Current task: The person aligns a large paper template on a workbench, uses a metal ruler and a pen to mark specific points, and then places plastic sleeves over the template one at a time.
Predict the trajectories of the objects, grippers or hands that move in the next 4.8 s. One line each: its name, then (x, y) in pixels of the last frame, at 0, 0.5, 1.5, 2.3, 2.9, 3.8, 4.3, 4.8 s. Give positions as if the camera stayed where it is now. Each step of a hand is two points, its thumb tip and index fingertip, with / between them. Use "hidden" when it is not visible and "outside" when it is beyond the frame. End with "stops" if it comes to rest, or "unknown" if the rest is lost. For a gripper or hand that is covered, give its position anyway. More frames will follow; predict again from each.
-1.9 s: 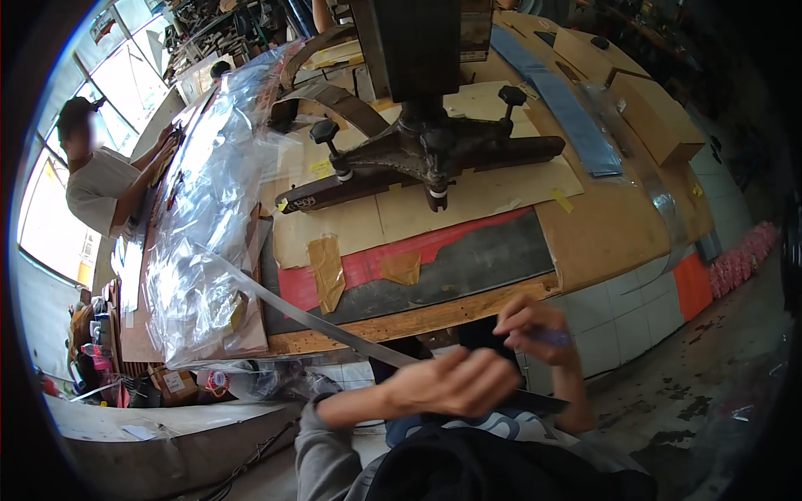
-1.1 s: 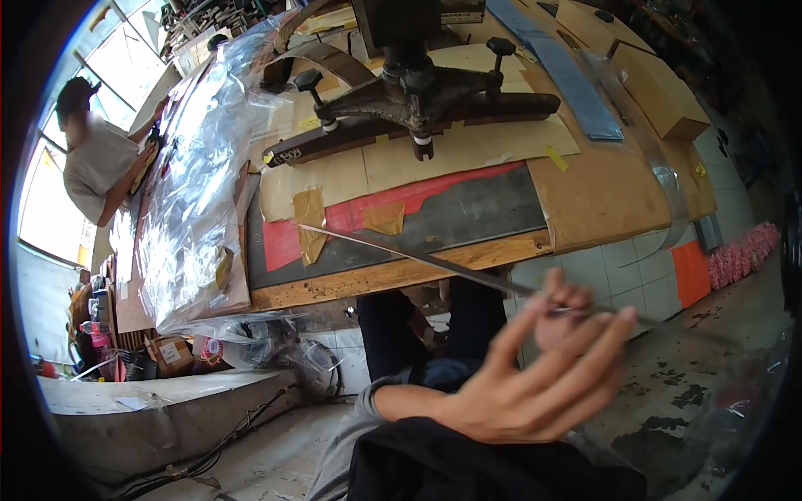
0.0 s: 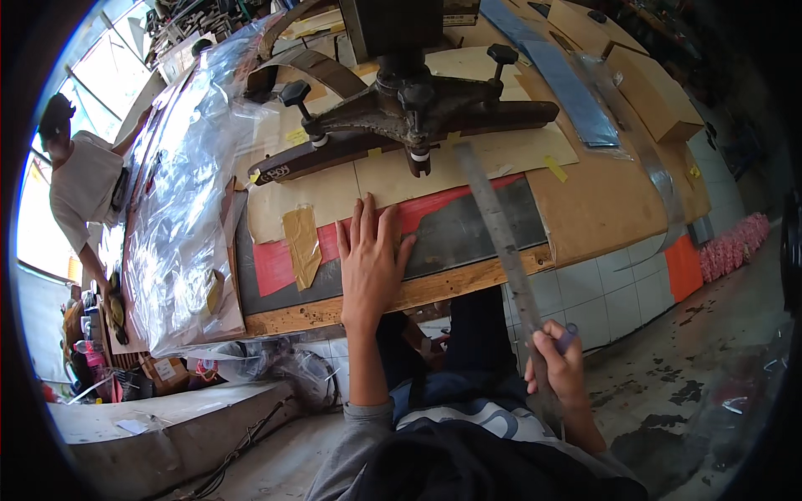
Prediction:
long metal ruler: (516, 278) (491, 280) (486, 278) (483, 273) stops
purple pen: (564, 339) (530, 318) (525, 323) (517, 304) (516, 303) (515, 302) (594, 259) (499, 150)
left hand: (408, 238)/(390, 207) (416, 246)/(405, 204) (448, 220)/(457, 185) stops
right hand: (536, 335)/(532, 344) (505, 312)/(500, 284) (501, 311)/(498, 284) (494, 294)/(491, 269) unknown

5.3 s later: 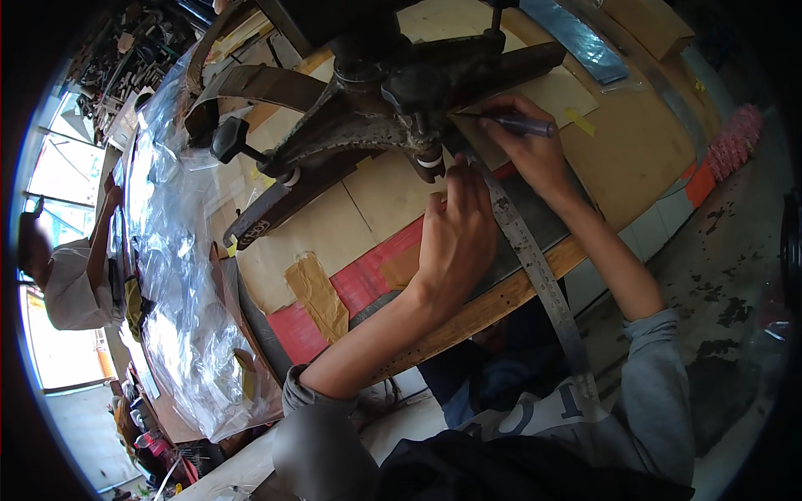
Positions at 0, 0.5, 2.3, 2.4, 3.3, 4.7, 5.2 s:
long metal ruler: (534, 262) (532, 260) (528, 258) (529, 259) (533, 262) (636, 274) (659, 213)
purple pen: (509, 121) (499, 132) (506, 121) (507, 121) (506, 120) hidden (588, 7)
left hand: (474, 214)/(468, 170) (473, 217)/(466, 168) (474, 215)/(465, 171) (474, 214)/(465, 171) (471, 217)/(464, 167) (467, 195)/(449, 159) (482, 167)/(453, 131)
right hand: (484, 123)/(486, 110) (480, 131)/(481, 117) (468, 122)/(472, 115) (469, 121)/(472, 114) (468, 121)/(473, 115) (639, 320)/(646, 272) (650, 219)/(654, 175)

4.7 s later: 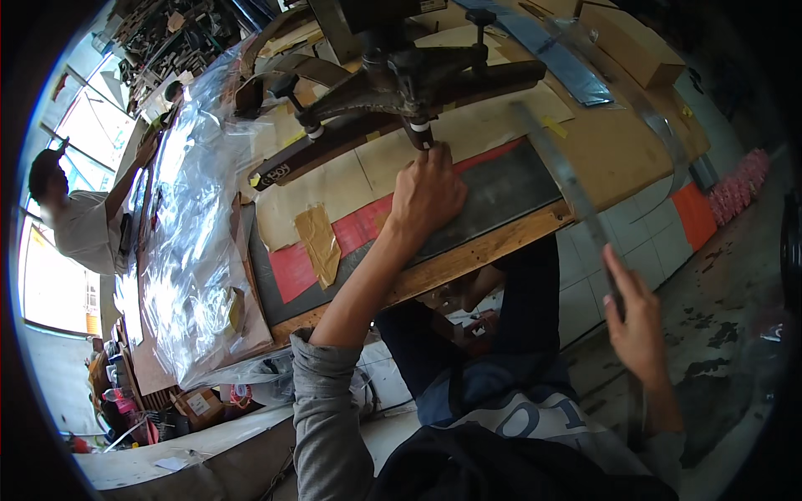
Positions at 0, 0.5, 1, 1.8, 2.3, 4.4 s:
long metal ruler: (603, 247) (629, 207) (605, 192) (611, 205) (525, 249) (508, 239)
left hand: (457, 179)/(446, 149) (473, 160)/(452, 130) (472, 150)/(444, 119) (478, 162)/(452, 132) (477, 231)/(460, 183) unknown
right hand: (611, 296)/(611, 241) (623, 213)/(625, 172) (607, 216)/(608, 172) (616, 253)/(620, 208) (540, 299)/(542, 255) (517, 280)/(522, 240)

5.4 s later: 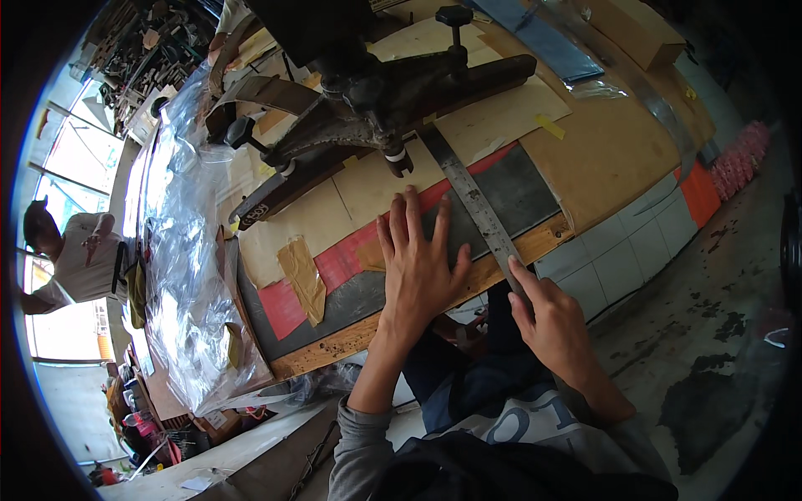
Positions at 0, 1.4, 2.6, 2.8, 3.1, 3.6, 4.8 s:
right hand: (512, 300)/(514, 258) (517, 295)/(520, 254) (553, 44)/(550, 40) (555, 42)/(551, 39) (554, 40)/(551, 38) (553, 43)/(550, 40) (547, 43)/(545, 40)

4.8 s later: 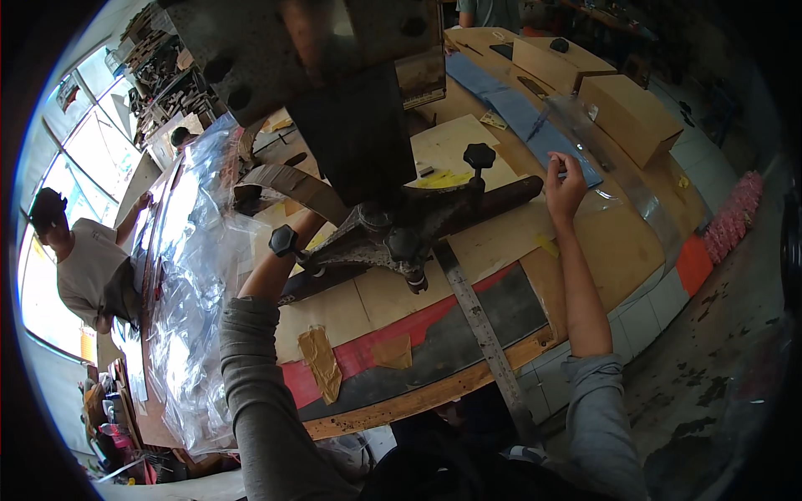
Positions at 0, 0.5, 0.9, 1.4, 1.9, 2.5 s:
small dark metal piece: hidden hidden (278, 311) (395, 338) (429, 333) (462, 343)
left hand: (334, 209)/(337, 196) (312, 205)/(315, 189) (286, 308)/(267, 297) (411, 349)/(386, 321) (434, 348)/(414, 313) (452, 351)/(449, 326)
right hand: (554, 157)/(552, 154) (560, 157)/(557, 152) (507, 253)/(494, 251) (436, 364)/(409, 354) (441, 360)/(431, 332) (477, 333)/(462, 325)

